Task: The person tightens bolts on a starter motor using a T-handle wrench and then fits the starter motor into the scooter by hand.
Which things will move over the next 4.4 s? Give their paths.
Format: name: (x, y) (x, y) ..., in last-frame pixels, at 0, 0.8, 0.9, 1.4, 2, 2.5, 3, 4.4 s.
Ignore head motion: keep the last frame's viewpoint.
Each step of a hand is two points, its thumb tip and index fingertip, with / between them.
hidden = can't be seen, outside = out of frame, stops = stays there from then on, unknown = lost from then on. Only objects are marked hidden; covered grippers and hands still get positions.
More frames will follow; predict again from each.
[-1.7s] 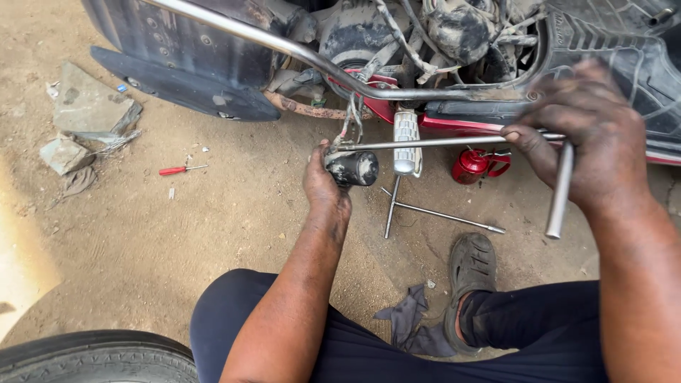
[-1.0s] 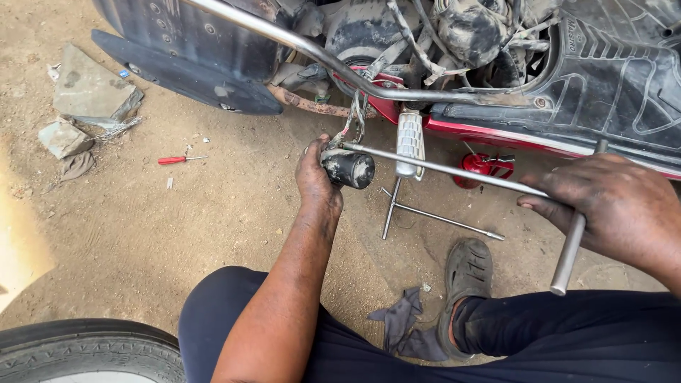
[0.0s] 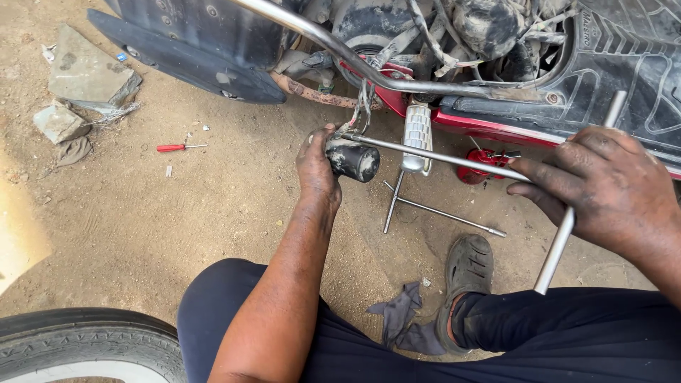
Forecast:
black cylindrical starter motor: (352, 161) (347, 159) (345, 154) (355, 156) (361, 154) (364, 153) (367, 153) (378, 157)
long steel T-handle wrench: (458, 161) (466, 172) (499, 165) (466, 183) (473, 148) (484, 128) (490, 127) (450, 99)
left hand: (326, 128)/(331, 126) (309, 123)/(333, 127) (303, 124)/(332, 127) (311, 127)/(336, 126) (314, 131)/(342, 128) (317, 139)/(346, 127) (318, 137)/(346, 129) (314, 157)/(344, 145)
right hand: (525, 200)/(523, 166) (531, 213)/(545, 197) (567, 211)/(574, 190) (534, 217)/(543, 192) (649, 122)/(548, 138) (490, 116)/(494, 103) (478, 111)/(502, 93) (426, 133)/(433, 117)

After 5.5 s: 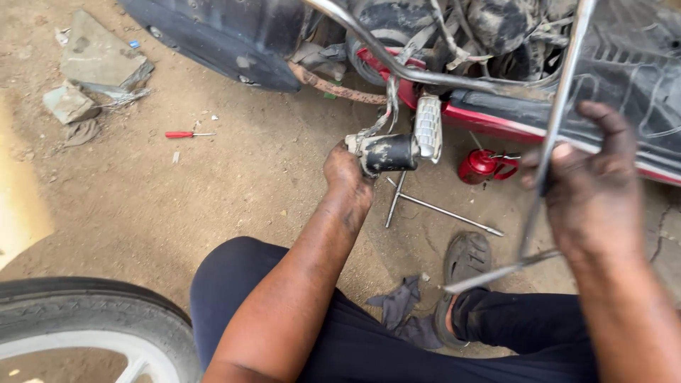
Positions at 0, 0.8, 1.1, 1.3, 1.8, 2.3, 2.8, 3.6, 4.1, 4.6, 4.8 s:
black cylindrical starter motor: (383, 153) (371, 150) (371, 152) (370, 154) (371, 155) (369, 154) (362, 147) (363, 150) (365, 154) (369, 162) (365, 155)
long steel T-handle wrench: (553, 128) (486, 192) (468, 182) (470, 168) (475, 157) (465, 179) (461, 195) (475, 194) (475, 191) (479, 173) (470, 184)
left hand: (345, 152)/(356, 136) (331, 141)/(341, 128) (331, 141)/(341, 125) (333, 140)/(348, 122) (332, 140)/(348, 123) (330, 141)/(344, 122) (325, 133)/(333, 120) (327, 134)/(331, 118) (327, 137)/(338, 124) (331, 137)/(350, 127) (328, 134)/(346, 124)
right hand: (549, 145)/(578, 107) (544, 239)/(526, 209) (521, 214)/(497, 186) (534, 194)/(503, 172) (537, 175)/(501, 155) (534, 200)/(521, 174) (524, 244)/(517, 212) (544, 227)/(535, 207) (541, 230)/(532, 203) (553, 198)/(538, 174) (546, 215)/(533, 192)

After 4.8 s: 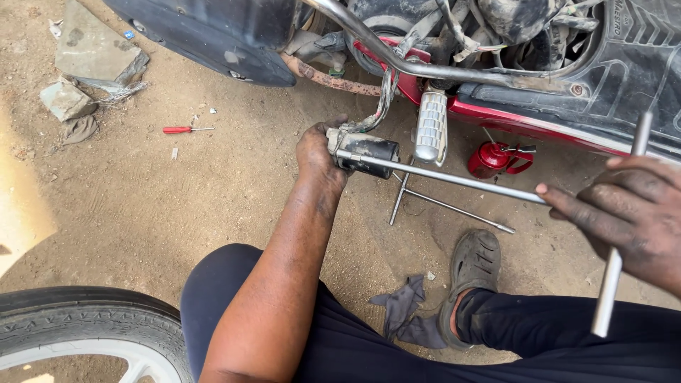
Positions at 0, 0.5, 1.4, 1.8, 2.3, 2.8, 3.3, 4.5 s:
black cylindrical starter motor: (364, 152) (363, 155) (350, 161) (354, 159) (360, 161) (356, 161) (356, 150) (360, 142)
long steel T-handle wrench: (477, 184) (463, 207) (507, 187) (480, 181) (486, 176) (485, 181) (527, 209) (535, 151)
left hand: (323, 130)/(343, 118) (326, 128)/(335, 118) (331, 127)/(345, 123) (339, 120)/(347, 124) (341, 123)/(350, 124) (337, 119)/(343, 122) (312, 118)/(327, 124) (314, 119)/(339, 120)
right hand: (561, 221)/(548, 195) (546, 228)/(535, 248) (576, 230)/(568, 220) (546, 229)/(544, 203) (542, 223)/(562, 191) (556, 211)/(562, 195) (614, 223)/(611, 201) outside/(631, 118)

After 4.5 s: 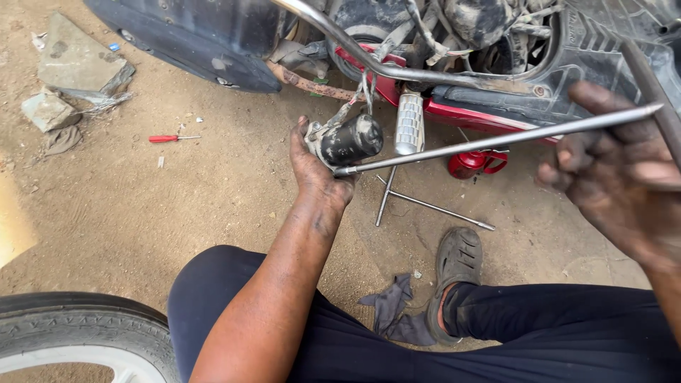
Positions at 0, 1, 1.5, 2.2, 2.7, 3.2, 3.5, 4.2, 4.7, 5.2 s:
black cylindrical starter motor: (345, 143) (344, 141) (344, 140) (347, 141) (353, 142) (352, 145) (349, 147) (355, 158) (315, 140) (317, 149)
long steel T-handle wrench: (500, 140) (488, 132) (482, 126) (530, 155) (490, 150) (495, 150) (485, 177) (453, 213) (470, 217) (387, 226)
left hand: (301, 121)/(324, 123) (300, 120)/(322, 124) (301, 123)/(321, 130) (304, 123)/(329, 129) (308, 123)/(334, 126) (309, 122)/(329, 127) (309, 117)/(317, 122) (323, 119)/(327, 127) (276, 105)/(296, 123) (284, 104)/(303, 120)
right hand: (620, 144)/(578, 108) (497, 132)/(513, 112) (486, 127)/(493, 110) (680, 127)/(668, 42) outside/(605, 92) (640, 86)/(564, 127) (575, 145)/(587, 184) (525, 214)/(543, 254) (534, 200)/(539, 223) (397, 203)/(402, 189)

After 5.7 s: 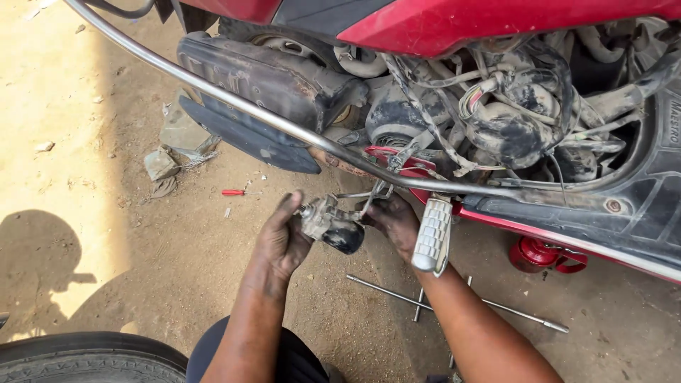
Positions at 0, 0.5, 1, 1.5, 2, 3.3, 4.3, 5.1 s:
black cylindrical starter motor: (333, 226) (329, 189) (322, 205) (311, 182) (305, 178) (306, 171) (308, 149) (305, 130)
left hand: (305, 200)/(300, 196) (326, 203)/(310, 198) (330, 214)/(303, 212) (320, 205)/(296, 189) (314, 196)/(299, 170) (325, 182)/(291, 169) (323, 167)/(303, 144) (310, 145)/(298, 128)
right hand: (369, 206)/(370, 197) (358, 207)/(360, 198) (352, 188)/(355, 183) (354, 175)/(356, 160) (357, 177)/(357, 159) (335, 173)/(339, 168) (349, 175)/(350, 156) (340, 168)/(342, 158)

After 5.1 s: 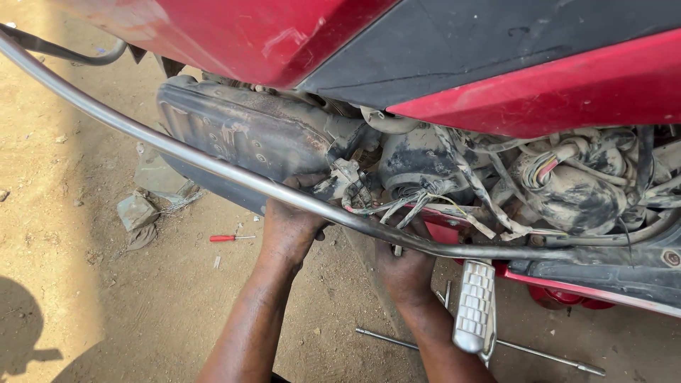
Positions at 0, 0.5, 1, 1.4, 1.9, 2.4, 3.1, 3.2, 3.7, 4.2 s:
left hand: (339, 206)/(321, 183) (335, 206)/(323, 179) (339, 208)/(323, 180) (341, 209)/(323, 181) (340, 205)/(322, 182) (341, 207)/(323, 182) (340, 205)/(321, 181) (339, 205)/(320, 182) (336, 203)/(312, 186) (326, 211)/(298, 196)
right hand: (374, 228)/(377, 218) (370, 222)/(377, 209) (359, 226)/(377, 215) (364, 232)/(379, 216) (356, 227)/(372, 213) (366, 224)/(369, 211) (366, 217)/(365, 208) (366, 218)/(365, 207) (367, 220)/(365, 211) (359, 219)/(363, 206)

